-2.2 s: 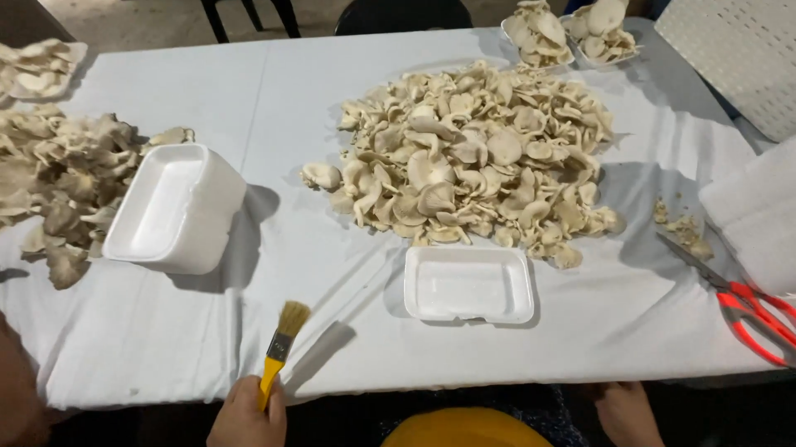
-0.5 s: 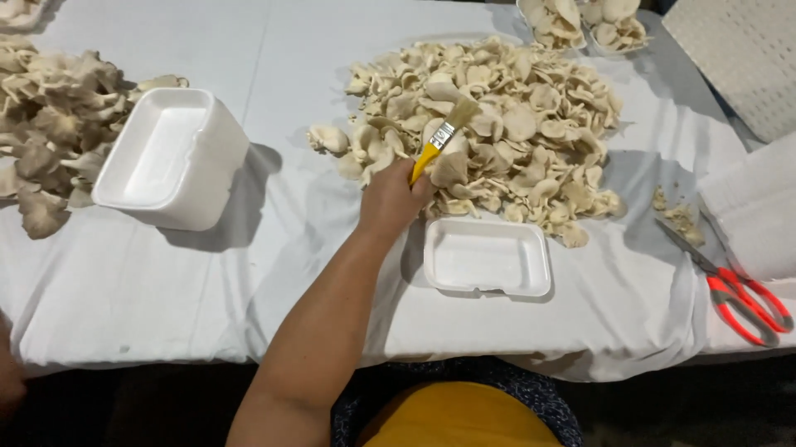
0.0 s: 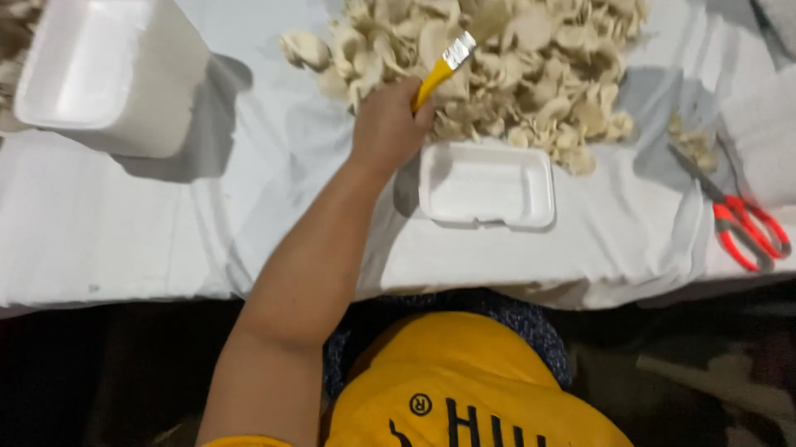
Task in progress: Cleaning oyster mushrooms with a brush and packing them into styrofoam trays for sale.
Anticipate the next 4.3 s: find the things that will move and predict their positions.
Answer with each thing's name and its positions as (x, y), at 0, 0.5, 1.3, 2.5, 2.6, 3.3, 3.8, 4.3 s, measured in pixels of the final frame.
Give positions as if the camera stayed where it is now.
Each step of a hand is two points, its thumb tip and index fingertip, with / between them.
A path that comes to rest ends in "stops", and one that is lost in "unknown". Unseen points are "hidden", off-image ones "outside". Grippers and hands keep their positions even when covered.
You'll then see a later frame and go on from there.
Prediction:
yellow-handled brush: (455, 53) (464, 58) (457, 61) (437, 80) (440, 86) (444, 99) (436, 96) (442, 113)
left hand: (431, 101)/(421, 111) (435, 105)/(424, 118) (430, 105)/(414, 113) (407, 114)/(397, 119) (409, 117)/(397, 119) (414, 132)/(402, 125) (401, 131)/(391, 133) (402, 142)/(394, 141)

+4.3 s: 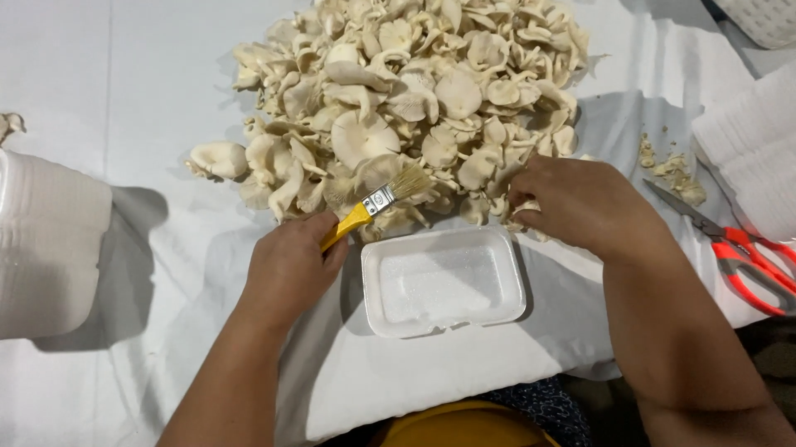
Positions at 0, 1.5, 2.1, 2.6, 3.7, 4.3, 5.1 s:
yellow-handled brush: (377, 201) (366, 209) (371, 211) (373, 213) (377, 214) stops
white styrofoam tray: (443, 282) (443, 282) (443, 282) (443, 282) (451, 306) stops
small thin-stemmed oyster mushroom: hidden (500, 209) (423, 244) (391, 262) (400, 282) stops
left hand: (339, 243)/(331, 242) (338, 238)/(317, 248) (336, 240)/(317, 253) (332, 245)/(322, 254) (341, 243)/(321, 256) (341, 248)/(323, 261) (341, 246)/(329, 256)
right hand: (521, 214)/(518, 214) (500, 202)/(497, 203) (442, 252)/(438, 248) (416, 273)/(414, 265) (458, 265)/(463, 260) (516, 195)/(505, 195) (438, 277)/(432, 265)

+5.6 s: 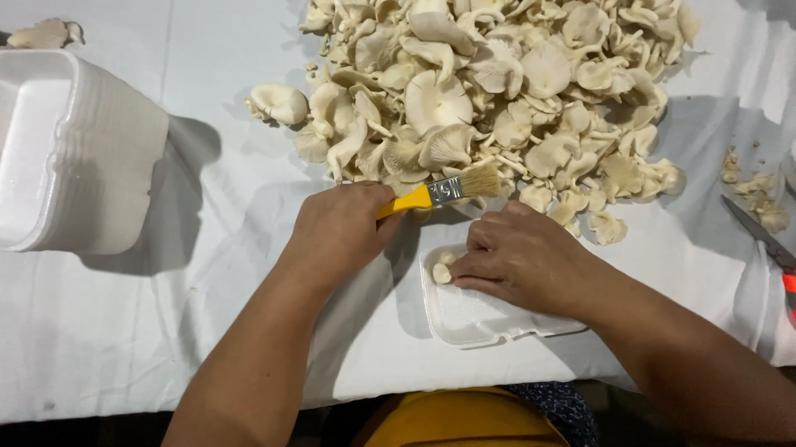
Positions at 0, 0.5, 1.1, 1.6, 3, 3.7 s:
small flat tan oyster mushroom: hidden (536, 199) (536, 199) (536, 199) (532, 201) (520, 215)
right hand: (453, 282)/(462, 272) (600, 169)/(609, 174) (580, 193)/(560, 190) (575, 197)/(562, 192) (552, 210)/(542, 204) (550, 225)/(538, 219)

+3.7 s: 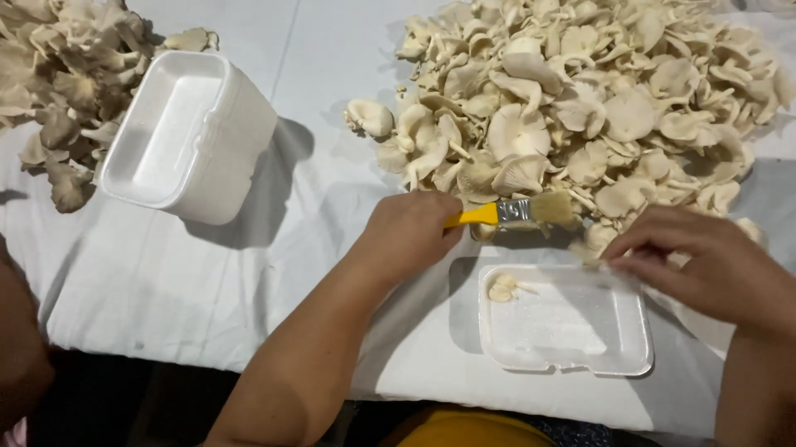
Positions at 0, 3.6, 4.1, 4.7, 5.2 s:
small flat tan oyster mushroom: (586, 252) (510, 317) stops
left hand: (457, 228)/(446, 234) (473, 229)/(461, 225) (475, 225)/(460, 219) (466, 225)/(452, 228) (467, 224)/(454, 228)

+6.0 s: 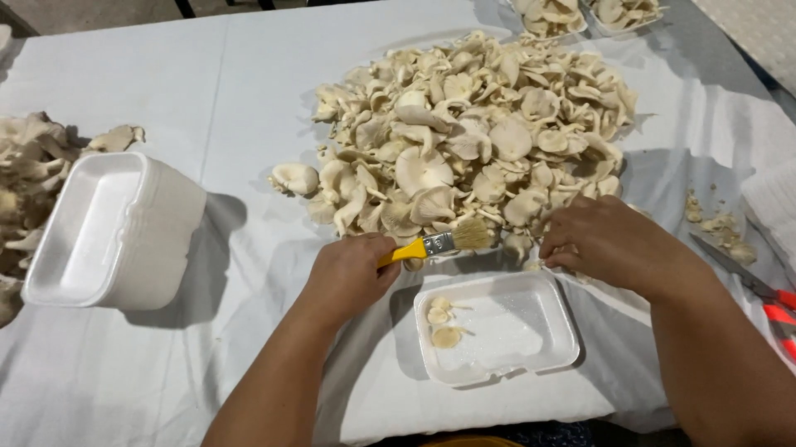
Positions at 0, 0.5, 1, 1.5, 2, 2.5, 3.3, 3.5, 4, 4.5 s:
small pale oyster mushroom: (535, 262) (513, 249) (436, 320) (442, 323) stops
small round white oyster mushroom: hidden hidden hidden hidden hidden hidden (503, 234) (500, 238) (490, 255) (443, 355)
right hand: (547, 262)/(546, 260) (528, 255)/(519, 242) (447, 328)/(446, 319) (526, 249)/(520, 233) (553, 245)/(556, 248) (541, 247)/(554, 252) (512, 239)/(506, 215) (504, 250)/(496, 236) (505, 267)/(502, 249) (457, 351)/(452, 353)

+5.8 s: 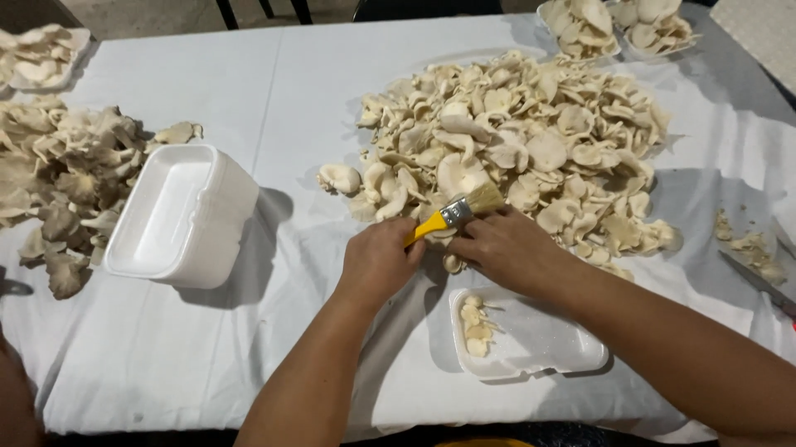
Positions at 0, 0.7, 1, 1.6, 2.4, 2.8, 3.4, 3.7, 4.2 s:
yellow-handled brush: (454, 214) (471, 229) (473, 235) (473, 233) (480, 246) (468, 236) (482, 250) (466, 229) (468, 232)
small round cream oyster mushroom: (453, 262) (526, 233) (534, 232) (537, 218) (531, 236) (530, 230) (531, 242) (529, 252) (481, 355)
left hand: (424, 241)/(414, 245) (435, 253)/(426, 257) (438, 258)/(432, 260) (437, 258)/(432, 257) (441, 266)/(434, 263) (432, 262)/(425, 259) (441, 269)/(436, 264) (430, 251)/(421, 253) (429, 253)/(422, 256)
right hand: (459, 255)/(456, 249) (545, 246)/(541, 231) (554, 240)/(547, 230) (551, 238)/(550, 228) (545, 245)/(537, 234) (550, 243)/(543, 231) (544, 249)/(534, 241) (538, 268)/(537, 264) (503, 357)/(493, 358)

